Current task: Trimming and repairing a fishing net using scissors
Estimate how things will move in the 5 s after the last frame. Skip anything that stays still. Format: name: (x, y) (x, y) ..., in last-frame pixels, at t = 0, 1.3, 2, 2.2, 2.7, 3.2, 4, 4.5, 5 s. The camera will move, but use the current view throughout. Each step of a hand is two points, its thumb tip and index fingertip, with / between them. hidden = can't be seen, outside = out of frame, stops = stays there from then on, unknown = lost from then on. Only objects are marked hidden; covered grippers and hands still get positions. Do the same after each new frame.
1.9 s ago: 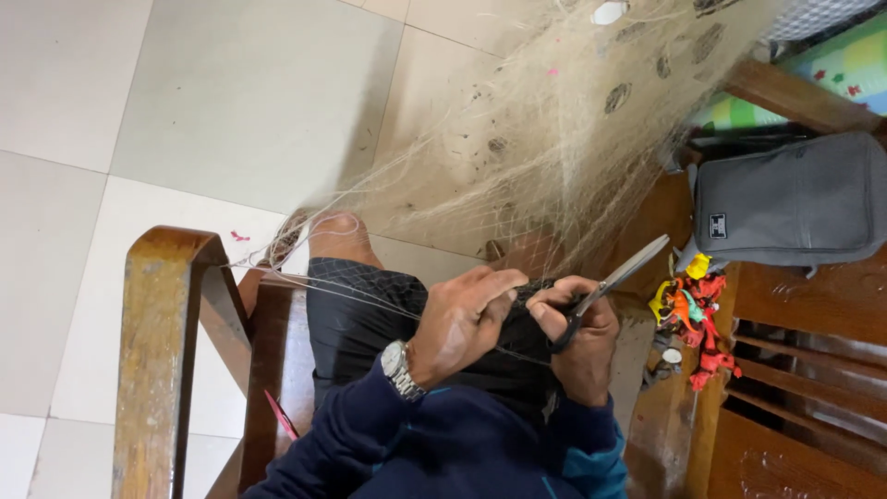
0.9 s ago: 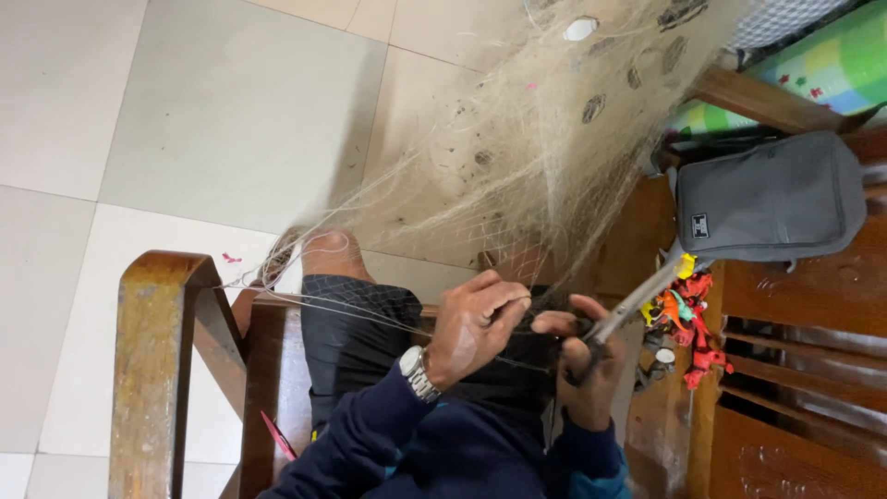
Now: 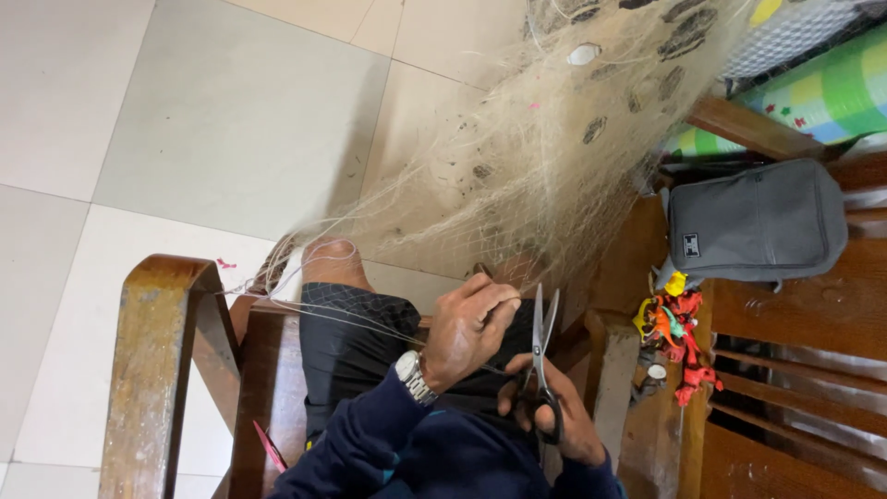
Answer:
black-handled metal scissors: (538, 355) (553, 332) (593, 272) (585, 263) (594, 275) (594, 280) (586, 255) (613, 268) (601, 264)
translucent fishing net: (538, 183) (530, 188) (524, 187) (521, 186) (520, 186) (528, 186) stops
left hand: (515, 296)/(518, 299) (510, 310)/(515, 314) (523, 349)/(514, 349) (525, 351)/(513, 352) (521, 346)/(510, 347) (519, 307)/(521, 291) (509, 304)/(521, 307) (512, 307)/(525, 305) (525, 300)/(528, 294)
right hand: (543, 410)/(507, 370) (551, 382)/(539, 334) (537, 307)/(561, 277) (528, 298)/(550, 273) (537, 301)/(560, 281) (528, 304)/(556, 283) (526, 285)/(550, 262) (545, 299)/(573, 275) (538, 300)/(566, 274)

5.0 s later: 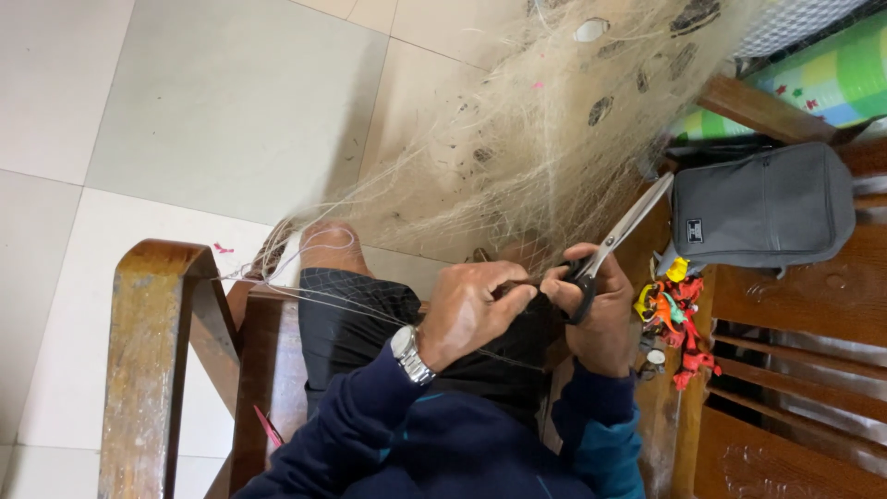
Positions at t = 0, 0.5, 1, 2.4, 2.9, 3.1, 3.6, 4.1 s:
black-handled metal scissors: (607, 245) (587, 280) (545, 333) (516, 287) (514, 282) (512, 284) stops
left hand: (529, 282)/(532, 276) (518, 289)/(523, 290) (502, 282)/(504, 282) (483, 268)/(485, 273) (484, 273)/(484, 274) (480, 274)/(483, 281) stops
right hand: (542, 282)/(570, 256) (536, 324)/(554, 289) (546, 392)/(535, 355) (516, 341)/(514, 283) (516, 332)/(513, 277) (513, 336)/(517, 275) (509, 339)/(512, 281) (514, 337)/(523, 288)

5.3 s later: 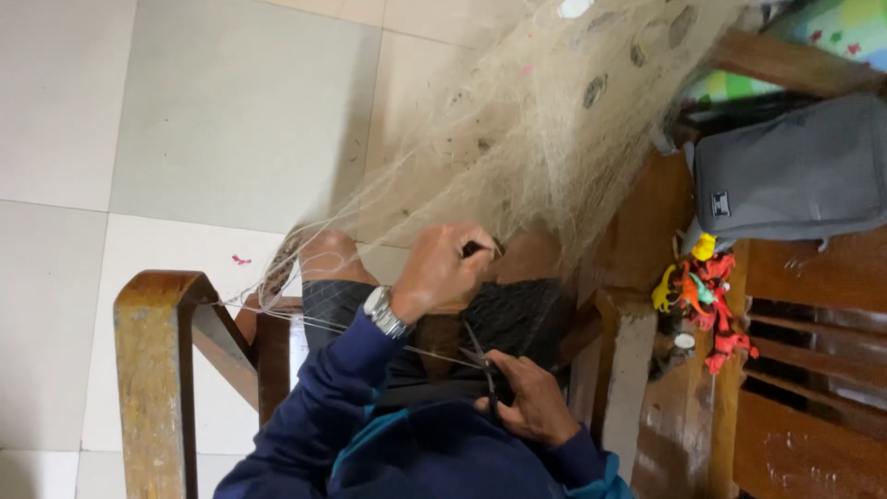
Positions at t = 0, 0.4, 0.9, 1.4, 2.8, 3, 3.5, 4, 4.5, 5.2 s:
black-handled metal scissors: (486, 365) (501, 386) (517, 390) (503, 379) (561, 385) (556, 374) (581, 364) (534, 339) (517, 311) (517, 302)
translucent fishing net: (532, 155) (536, 149) (528, 159) (529, 162) (525, 158) (517, 160) (522, 166) stops
left hand: (482, 254)/(486, 260) (514, 230)/(512, 225) (440, 381)/(440, 381) (433, 379)/(428, 399) (516, 374)/(520, 355) (510, 378)/(519, 364) (509, 389)/(524, 371) (516, 388)/(540, 350) (520, 381)/(530, 354) (520, 384)/(527, 366)
right hand: (477, 398)/(482, 355) (490, 418)/(500, 369) (499, 417)/(516, 369) (494, 414)/(502, 368) (526, 410)/(547, 371) (526, 405)/(532, 369) (550, 402)/(556, 366) (529, 374)/(521, 370) (502, 349)/(509, 351) (501, 341)/(510, 347)

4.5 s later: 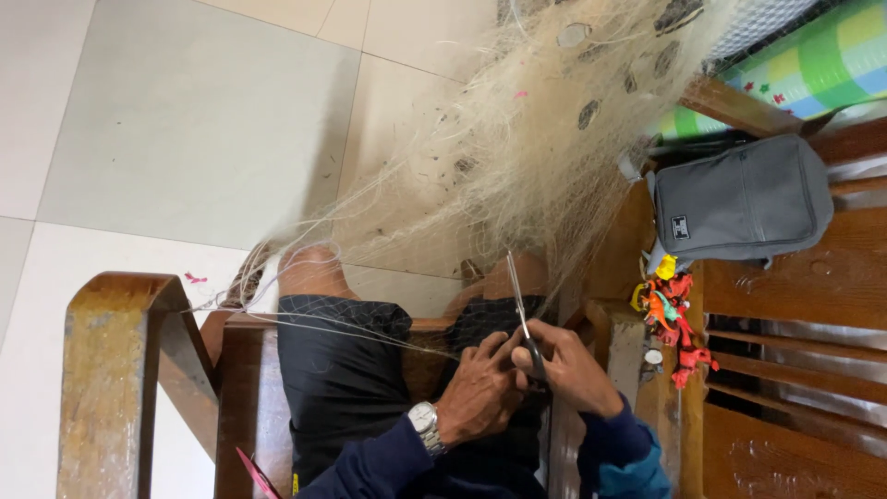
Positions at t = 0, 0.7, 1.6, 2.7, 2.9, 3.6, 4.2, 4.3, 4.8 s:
black-handled metal scissors: (523, 316) (522, 307) (523, 312) (519, 308) (520, 306) (519, 310) (599, 357) (577, 365) (552, 327)
left hand: (521, 392)/(530, 363) (521, 394)/(527, 376) (527, 390)/(539, 358) (522, 388)/(529, 359) (522, 385)/(531, 361) (516, 381)/(525, 353) (529, 398)/(536, 387) stops
right hand: (511, 354)/(513, 358) (510, 346)/(515, 354) (562, 332)/(501, 344) (552, 327)/(493, 337) (552, 327)/(494, 338) (548, 330)/(497, 337) (613, 404)/(571, 385) (596, 407)/(563, 399) (564, 363)/(562, 369)

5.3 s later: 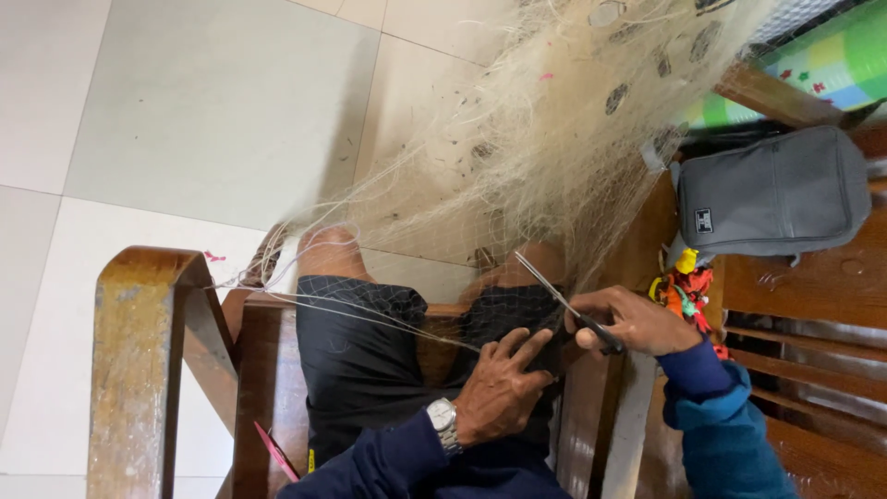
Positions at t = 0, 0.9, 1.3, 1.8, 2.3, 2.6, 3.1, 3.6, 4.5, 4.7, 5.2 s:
black-handled metal scissors: (565, 304) (571, 303) (581, 313) (568, 306) (565, 306) (572, 300) (579, 308) (565, 306) (566, 307) (572, 305) (633, 329)
right hand: (572, 339)/(577, 340) (574, 345)/(590, 342) (589, 354)/(606, 351) (579, 348)/(594, 345) (577, 347)/(590, 344) (580, 347)/(589, 340) (587, 350)/(607, 354) (573, 349)/(597, 342) (571, 354)/(597, 339) (578, 353)/(585, 338) (668, 375)/(611, 360)

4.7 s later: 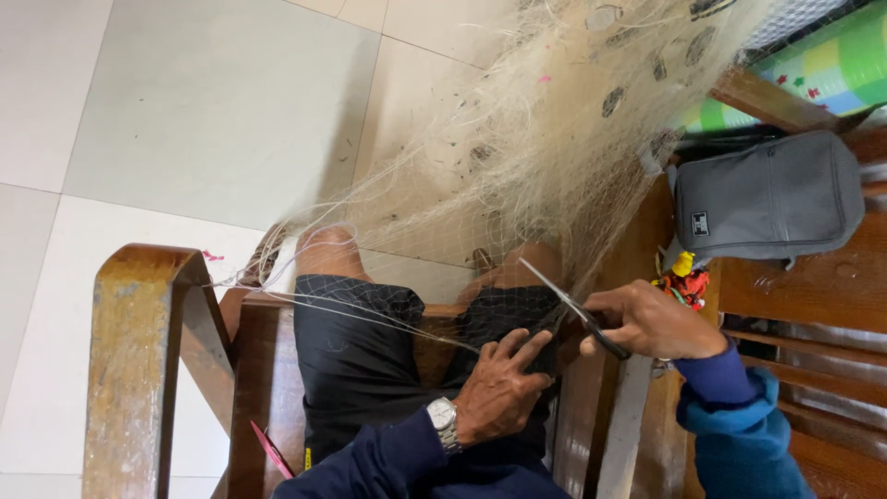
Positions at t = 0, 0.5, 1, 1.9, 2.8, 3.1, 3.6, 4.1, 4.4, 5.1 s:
black-handled metal scissors: (571, 304) (632, 327) (587, 360) (566, 321) (587, 322) (589, 316) (583, 314) (582, 310) (588, 303) (622, 342)
left hand: (538, 393)/(549, 383) (539, 392)/(547, 384) (541, 393)/(548, 383) (543, 391)/(548, 382) (539, 394)/(546, 384) (538, 394)/(541, 386) (539, 393)/(543, 386) (540, 392)/(544, 385) (540, 393)/(543, 387) (549, 401)/(557, 401)
right hand: (577, 351)/(584, 336) (666, 372)/(610, 357) (605, 404)/(571, 400) (574, 356)/(572, 364) (594, 375)/(604, 356) (600, 365)/(634, 348) (596, 360)/(629, 344) (595, 359)/(628, 337) (601, 359)/(630, 336) (588, 376)/(588, 331)

